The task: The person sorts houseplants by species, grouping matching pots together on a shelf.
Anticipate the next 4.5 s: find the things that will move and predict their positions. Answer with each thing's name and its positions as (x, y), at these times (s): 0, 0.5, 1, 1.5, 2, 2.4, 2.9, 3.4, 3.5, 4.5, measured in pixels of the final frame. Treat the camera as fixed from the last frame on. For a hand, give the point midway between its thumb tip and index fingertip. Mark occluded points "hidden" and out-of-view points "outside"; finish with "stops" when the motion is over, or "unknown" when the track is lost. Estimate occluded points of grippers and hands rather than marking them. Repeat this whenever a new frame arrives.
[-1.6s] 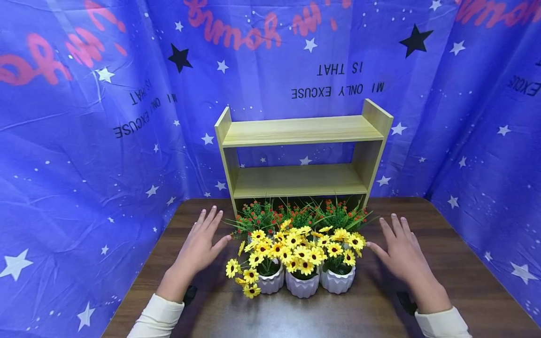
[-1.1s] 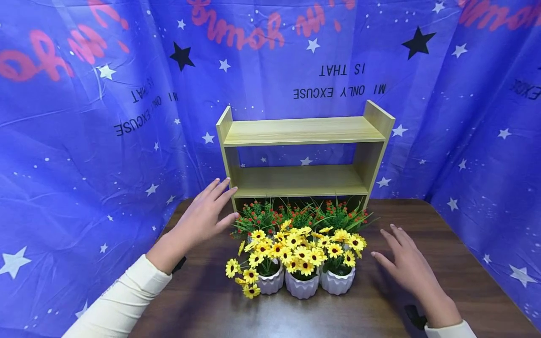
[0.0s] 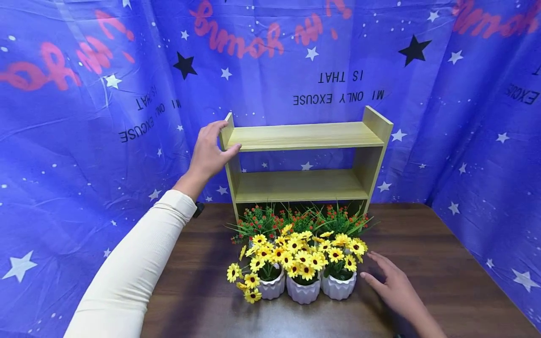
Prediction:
yellow daisies in white ribbed pot: (341, 269) (341, 269) (341, 269) (341, 269) (341, 269) (341, 269) (341, 269) (341, 268) (341, 268) (346, 255)
right hand: (365, 265) (361, 265) (361, 265) (353, 271) (348, 275) (347, 273) (346, 277) (347, 278) (347, 278) (350, 266)

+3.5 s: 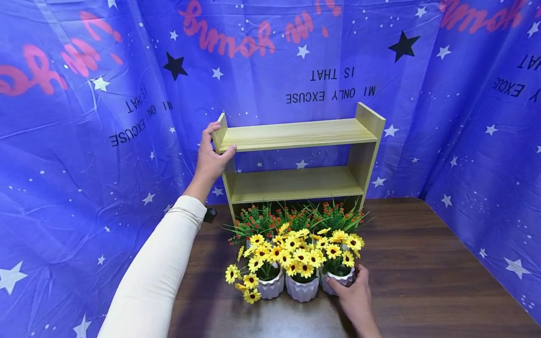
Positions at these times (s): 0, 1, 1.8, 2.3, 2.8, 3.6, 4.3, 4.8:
yellow daisies in white ribbed pot: (338, 265) (343, 251) (353, 221) (361, 191) (366, 152) (363, 124) (355, 113) (350, 104)
right hand: (344, 274) (347, 262) (355, 232) (363, 200) (369, 160) (367, 132) (359, 123) (355, 113)

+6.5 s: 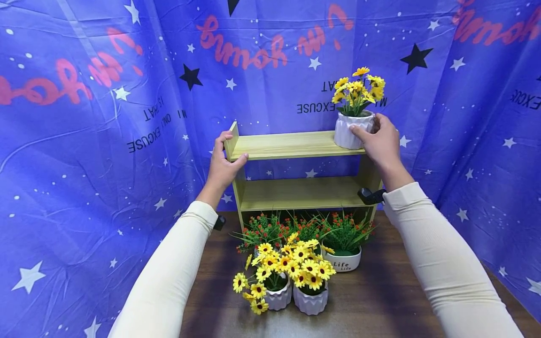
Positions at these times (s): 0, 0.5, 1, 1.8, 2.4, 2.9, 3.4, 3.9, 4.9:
yellow daisies in white ribbed pot: (311, 279) (311, 279) (311, 279) (311, 279) (311, 279) (311, 279) (311, 277) (311, 276) (326, 246)
right hand: (364, 119) (378, 156) (373, 210) (351, 262) (327, 278) (319, 288) (315, 288) (314, 285) (334, 258)

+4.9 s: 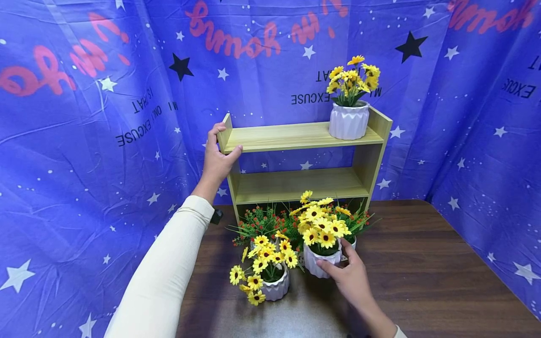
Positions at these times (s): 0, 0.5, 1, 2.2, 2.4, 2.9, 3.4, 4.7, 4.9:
yellow daisies in white ribbed pot: (322, 238) (331, 218) (333, 192) (321, 133) (319, 122) (312, 119) (308, 110) (303, 104) (303, 103)
right hand: (330, 250) (336, 228) (338, 205) (323, 146) (321, 136) (315, 131) (312, 123) (310, 115) (317, 116)

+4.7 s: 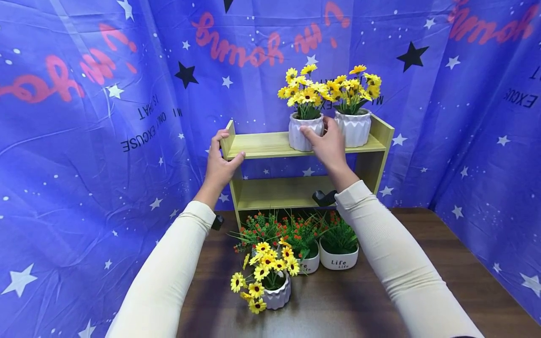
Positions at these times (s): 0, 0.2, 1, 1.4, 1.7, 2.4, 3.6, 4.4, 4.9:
right hand: (312, 121) (319, 123) (343, 198) (332, 230) (322, 247) (306, 277) (287, 286) (278, 288) (275, 285)

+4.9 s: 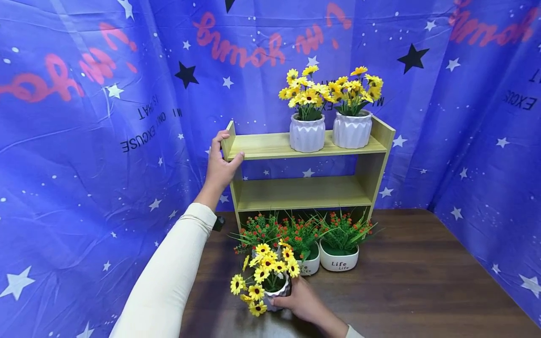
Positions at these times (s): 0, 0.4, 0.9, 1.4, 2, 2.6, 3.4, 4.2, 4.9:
drooping yellow daisies in white ribbed pot: (269, 281) (268, 281) (268, 281) (268, 281) (267, 282) (266, 279) (277, 249) (280, 156) (265, 134)
right hand: (275, 287) (274, 289) (274, 289) (274, 290) (273, 290) (274, 288) (289, 254) (288, 160) (275, 140)

